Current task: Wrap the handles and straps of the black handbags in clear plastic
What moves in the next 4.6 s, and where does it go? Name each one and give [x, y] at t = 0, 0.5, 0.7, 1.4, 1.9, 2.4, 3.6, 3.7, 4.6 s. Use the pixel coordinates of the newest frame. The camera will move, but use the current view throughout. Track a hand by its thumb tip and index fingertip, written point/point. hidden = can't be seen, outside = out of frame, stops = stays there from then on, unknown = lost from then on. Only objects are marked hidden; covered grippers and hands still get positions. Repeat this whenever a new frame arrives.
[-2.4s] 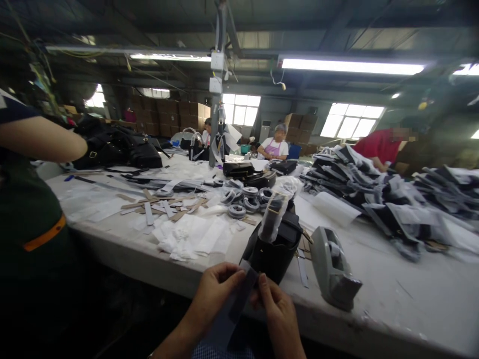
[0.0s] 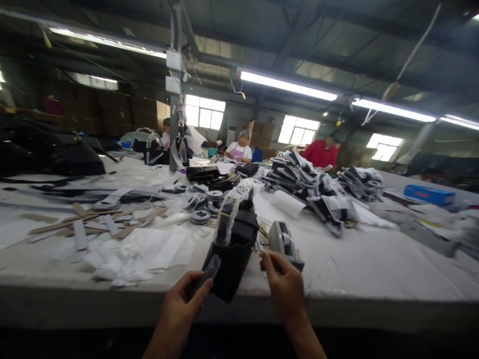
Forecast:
clear plastic sleeve: [209, 273] [211, 274] [212, 274] [214, 274] [209, 280] [213, 278] [217, 287] [216, 286] [219, 280]
right hand: [263, 253]/[261, 257] [301, 245]/[292, 252] [303, 249]/[297, 251] [264, 280]/[262, 287] [215, 269]/[218, 288] [222, 280]/[221, 288] [215, 279]/[213, 287] [224, 274]/[208, 283] [255, 168]/[238, 185]

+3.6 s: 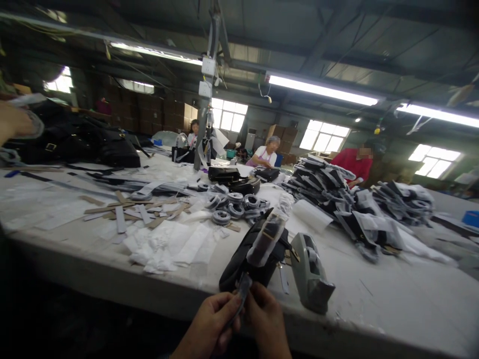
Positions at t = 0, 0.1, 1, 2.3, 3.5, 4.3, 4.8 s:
black handbag: [256, 259] [256, 258] [254, 258] [254, 250] [261, 249] stops
clear plastic sleeve: hidden hidden hidden hidden [199, 232] [198, 297] [177, 322]
left hand: [242, 291]/[239, 318] [241, 291]/[239, 319] [247, 301]/[253, 309] [227, 290]/[231, 286] [209, 213]/[207, 213] [205, 288]/[198, 280] [187, 313]/[180, 300]
right hand: [240, 285]/[236, 292] [250, 282]/[232, 288] [292, 177]/[271, 192] [234, 283]/[228, 290] [233, 275]/[223, 282] [232, 276]/[223, 283] [235, 266]/[232, 264]

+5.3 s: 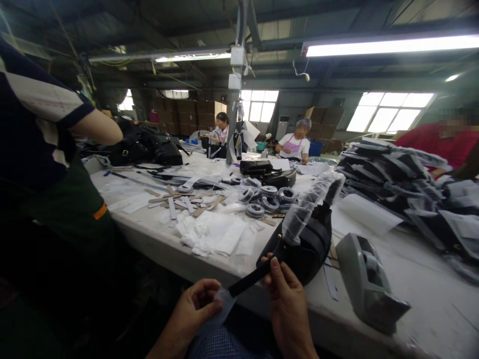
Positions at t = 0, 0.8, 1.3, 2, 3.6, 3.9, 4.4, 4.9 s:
black handbag: [301, 243] [301, 243] [306, 245] [301, 238] [300, 254] [299, 254] [298, 254] [301, 253]
clear plastic sleeve: [216, 314] [240, 310] [268, 278] [273, 262] [275, 268] [274, 268] [274, 271] [271, 274]
left hand: [224, 302]/[220, 288] [248, 284]/[244, 278] [275, 252]/[270, 248] [271, 272]/[275, 265] [279, 278]/[270, 269] [279, 279]/[270, 270] [277, 279]/[269, 272] [278, 283]/[273, 277]
right hand: [270, 261]/[268, 256] [270, 264]/[260, 268] [278, 260]/[274, 280] [278, 251]/[275, 276] [403, 274]/[384, 280] [427, 287]/[401, 285] [365, 311]/[357, 312] [279, 265]/[281, 289]

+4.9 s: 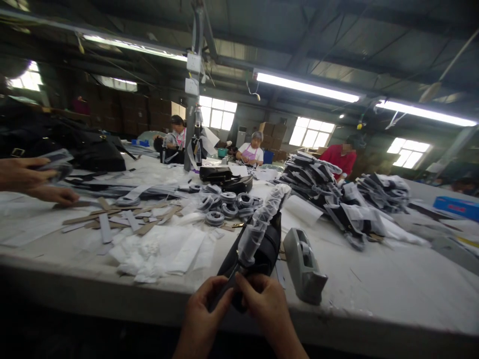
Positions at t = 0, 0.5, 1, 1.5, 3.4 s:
black handbag: [254, 254] [254, 257] [253, 255] [251, 259] [255, 229]
clear plastic sleeve: [228, 283] [234, 286] [235, 289] [239, 297] hidden
left hand: [234, 291]/[230, 285] [231, 284]/[232, 303] [234, 289]/[233, 311] [237, 296]/[237, 321] [270, 219]/[275, 217]
right hand: [235, 271]/[238, 295] [241, 288]/[236, 294] [233, 288]/[229, 288] [228, 286]/[230, 293] [266, 146]/[268, 162]

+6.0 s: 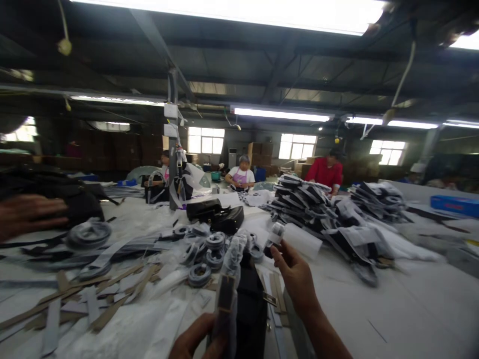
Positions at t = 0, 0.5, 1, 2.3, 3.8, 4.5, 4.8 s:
black handbag: hidden outside outside [239, 336] [231, 338] [236, 332] [230, 328]
coiled strap wrapped in plastic: [274, 239] [258, 300] [251, 272] [227, 251] [235, 258] stops
brown and white cardboard strip: hidden hidden hidden [281, 287] [249, 281] [232, 268] [220, 263]
right hand: [273, 247]/[274, 238] [255, 325]/[252, 305] [242, 291]/[237, 273] [274, 296]/[272, 301] [260, 285]/[256, 290] [231, 265]/[231, 278] [229, 268]/[228, 276]

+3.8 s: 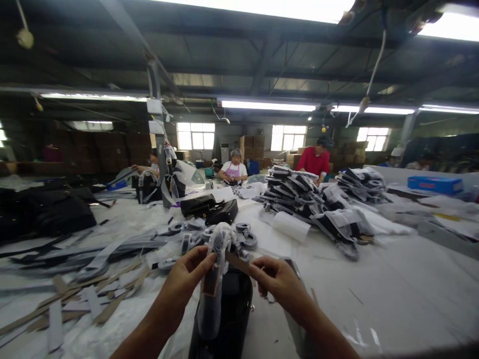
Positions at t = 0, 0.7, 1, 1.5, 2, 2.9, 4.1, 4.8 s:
coiled strap wrapped in plastic: [225, 243] [225, 242] [225, 240] [221, 242] [222, 242] [221, 244] [225, 252] [225, 253]
brown and white cardboard strip: [239, 263] [222, 252] [211, 249] [224, 262] [208, 257] [211, 262] [215, 269] [216, 271]
left hand: [220, 253]/[220, 249] [223, 260]/[223, 250] [216, 254]/[201, 237] [217, 257]/[214, 258] [219, 259]/[216, 256] [204, 268]/[207, 257] [224, 266]/[219, 261] [224, 271]/[218, 265]
right hand: [249, 265]/[247, 271] [221, 250]/[222, 262] [219, 252]/[219, 260] [235, 243]/[220, 255] [218, 260]/[215, 257] [210, 271]/[213, 269] [292, 275]/[290, 272] [318, 325]/[313, 326]

